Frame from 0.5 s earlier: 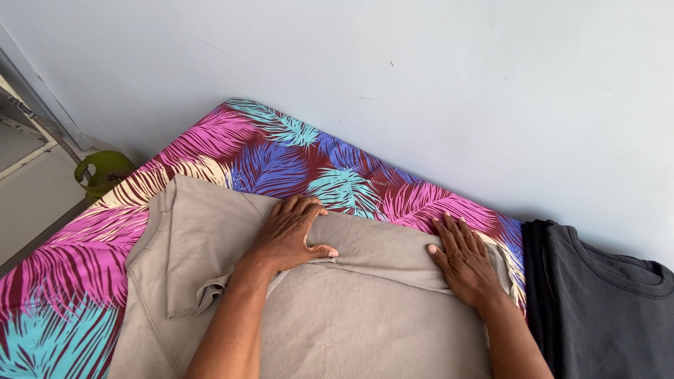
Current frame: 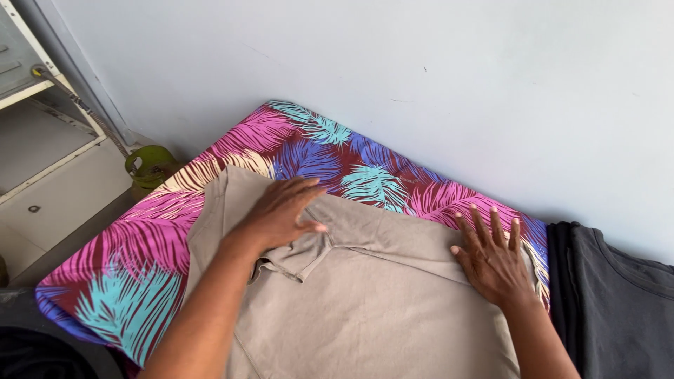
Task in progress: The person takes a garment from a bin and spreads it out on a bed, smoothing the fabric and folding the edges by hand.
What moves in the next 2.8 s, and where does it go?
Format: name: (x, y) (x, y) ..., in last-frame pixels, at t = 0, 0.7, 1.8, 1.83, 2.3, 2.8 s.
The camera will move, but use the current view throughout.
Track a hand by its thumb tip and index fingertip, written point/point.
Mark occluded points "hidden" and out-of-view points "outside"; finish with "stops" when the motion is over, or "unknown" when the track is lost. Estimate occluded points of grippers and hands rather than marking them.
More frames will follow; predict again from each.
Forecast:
beige t-shirt: (363, 284) (329, 294) (328, 274) stops
left hand: (325, 230)/(325, 191) (223, 254)/(245, 237) (248, 178)/(251, 181) (251, 179)/(251, 184) (251, 180)/(247, 185) (250, 178)/(244, 178)
right hand: (451, 250)/(455, 216) (310, 253)/(310, 256) (321, 201)/(335, 196) (321, 204)/(334, 196) (307, 205)/(320, 193) (329, 202)/(317, 200)

